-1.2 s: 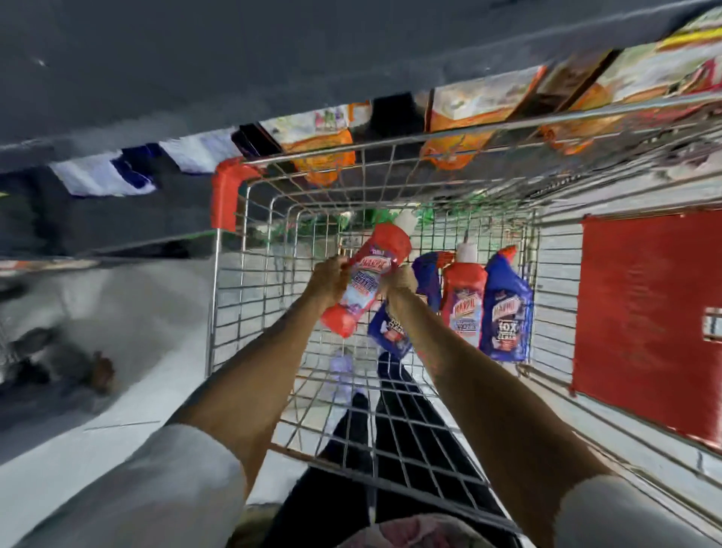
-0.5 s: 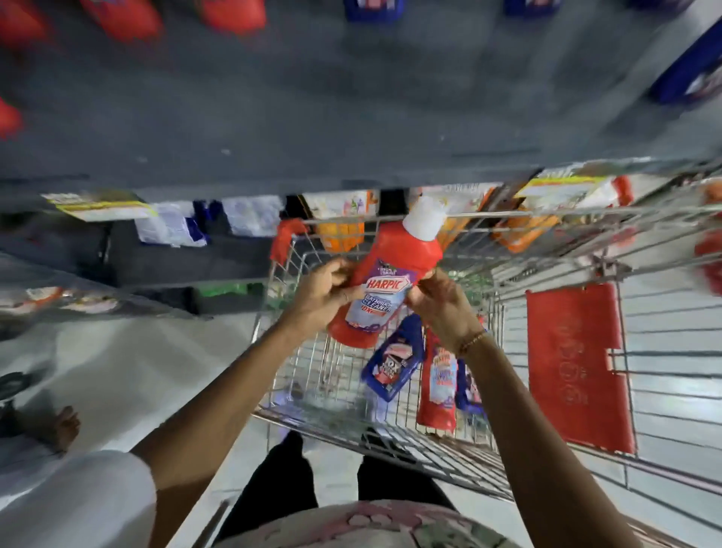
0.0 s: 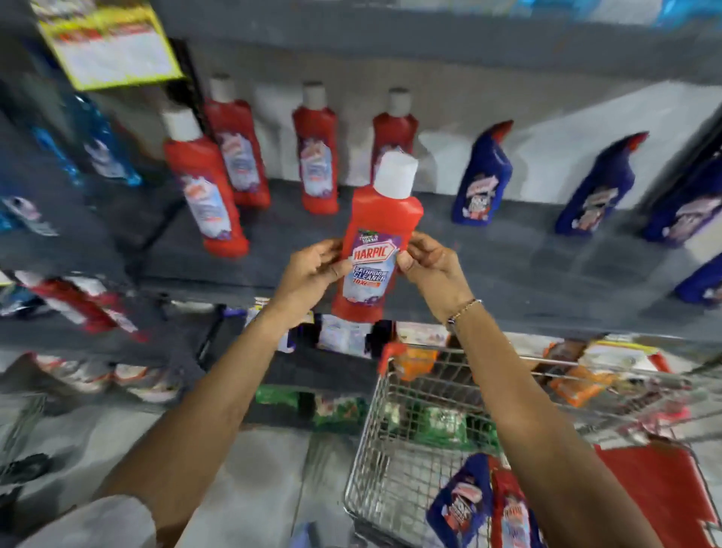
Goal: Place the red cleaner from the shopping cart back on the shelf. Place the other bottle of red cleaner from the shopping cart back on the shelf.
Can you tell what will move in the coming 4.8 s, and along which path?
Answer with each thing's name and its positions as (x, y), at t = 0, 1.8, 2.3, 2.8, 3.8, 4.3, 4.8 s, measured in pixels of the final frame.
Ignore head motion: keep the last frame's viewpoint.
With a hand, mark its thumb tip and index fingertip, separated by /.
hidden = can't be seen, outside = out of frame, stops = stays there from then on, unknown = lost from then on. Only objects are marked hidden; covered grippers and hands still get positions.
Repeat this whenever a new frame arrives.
red Harpic bottle with white cap: (376, 243) hidden hidden hidden (267, 193) stops
red Harpic bottle with white cap: (511, 511) (511, 511) (504, 523) (527, 516) (413, 257) (358, 206) (360, 203)
left hand: (345, 264)/(346, 239) (514, 491)/(509, 495) (501, 538)/(490, 541) (528, 513)/(517, 523) (388, 285)/(388, 269) (338, 235)/(338, 217) (349, 258)/(350, 258)

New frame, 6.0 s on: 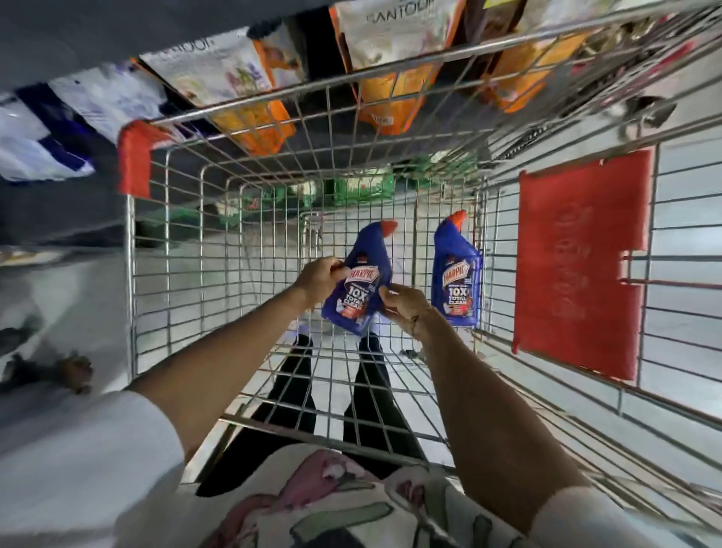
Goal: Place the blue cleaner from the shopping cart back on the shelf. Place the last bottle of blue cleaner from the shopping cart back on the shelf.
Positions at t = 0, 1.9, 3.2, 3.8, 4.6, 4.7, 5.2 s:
blue Harpic bottle with red nozzle: (361, 280) outside stops
blue Harpic bottle with red nozzle: (457, 272) (457, 272) (460, 269) (395, 221) hidden hidden outside
left hand: (349, 270)/(345, 273) outside (457, 240)/(439, 226) (385, 192)/(360, 136) unknown
right hand: (377, 294)/(377, 292) outside (469, 327)/(454, 311) (434, 226)/(421, 198) unknown

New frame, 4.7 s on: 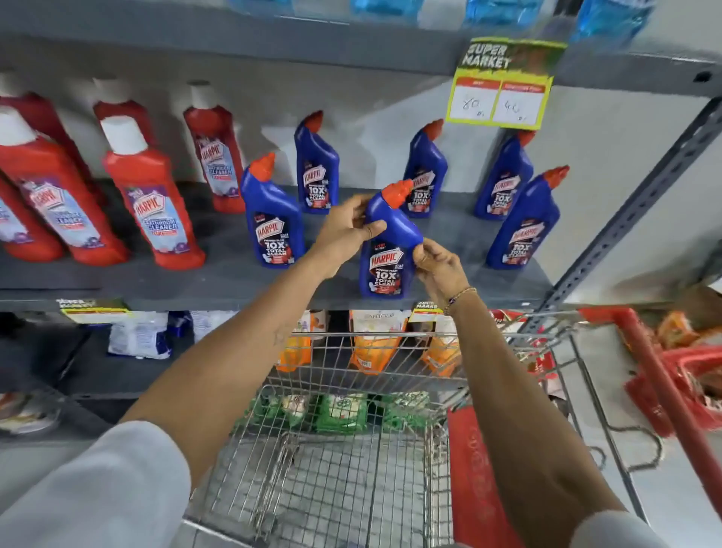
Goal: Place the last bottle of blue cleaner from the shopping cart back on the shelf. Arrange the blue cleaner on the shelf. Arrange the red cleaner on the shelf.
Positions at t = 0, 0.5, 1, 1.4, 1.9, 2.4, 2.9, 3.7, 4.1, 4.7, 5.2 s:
blue Harpic bottle with red nozzle: (272, 216) (272, 216) (272, 216) (272, 216) (272, 216) (273, 216) (307, 215) stops
blue Harpic bottle with red nozzle: (389, 244) (395, 220) (394, 217) (394, 215) (388, 218) (385, 217) (416, 218) (438, 221) (431, 218) stops
left hand: (383, 228)/(377, 206) (385, 206)/(381, 182) (384, 206)/(378, 181) (384, 205)/(376, 183) (276, 276)/(240, 253) (280, 261)/(262, 248) (310, 259)/(294, 244) (312, 259)/(297, 242) (312, 259)/(296, 246) (312, 258)/(293, 242) (192, 264)/(206, 270)
right hand: (411, 248)/(403, 240) (409, 232)/(402, 223) (407, 229)/(401, 219) (403, 227)/(401, 216) (384, 272)/(399, 241) (379, 262)/(393, 237) (409, 266)/(419, 243) (427, 267)/(435, 242) (422, 264)/(429, 241) (433, 271)/(450, 238) (292, 282)/(285, 277)

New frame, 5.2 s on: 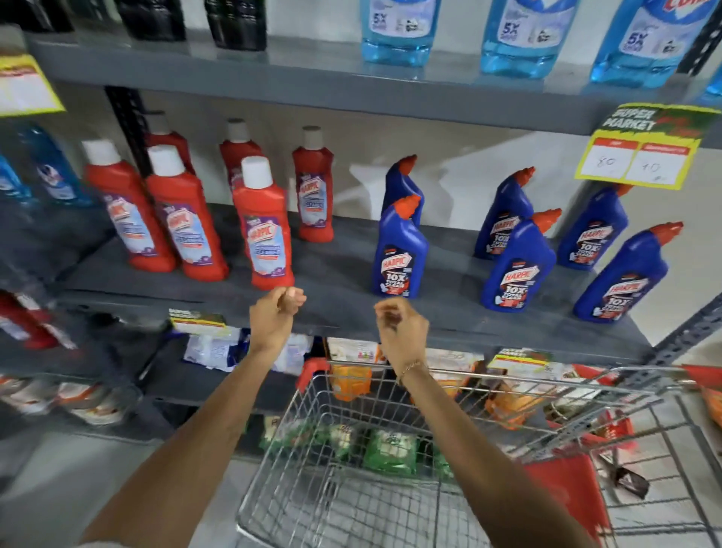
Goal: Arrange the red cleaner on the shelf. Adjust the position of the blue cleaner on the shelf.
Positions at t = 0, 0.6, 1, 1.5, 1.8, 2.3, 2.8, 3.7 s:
red Harpic bottle with white cap: (185, 220) (189, 218) (197, 219) (227, 222) (226, 221) (228, 221) (216, 222) (216, 222)
red Harpic bottle with white cap: (264, 229) (269, 229) (275, 229) (302, 229) (297, 229) (295, 228) stops
left hand: (292, 289)/(303, 295) (206, 284)/(187, 255) (202, 269)/(186, 253) (227, 273)/(215, 251) (226, 272)/(215, 253) (225, 275)/(216, 256) (292, 300)/(287, 288) (329, 329)/(321, 299)
right hand: (383, 316)/(378, 310) (261, 293)/(284, 268) (266, 286)/(284, 260) (292, 288)/(309, 262) (289, 286)/(305, 262) (284, 290)/(309, 263) (357, 296)/(369, 297) (393, 291)/(406, 275)

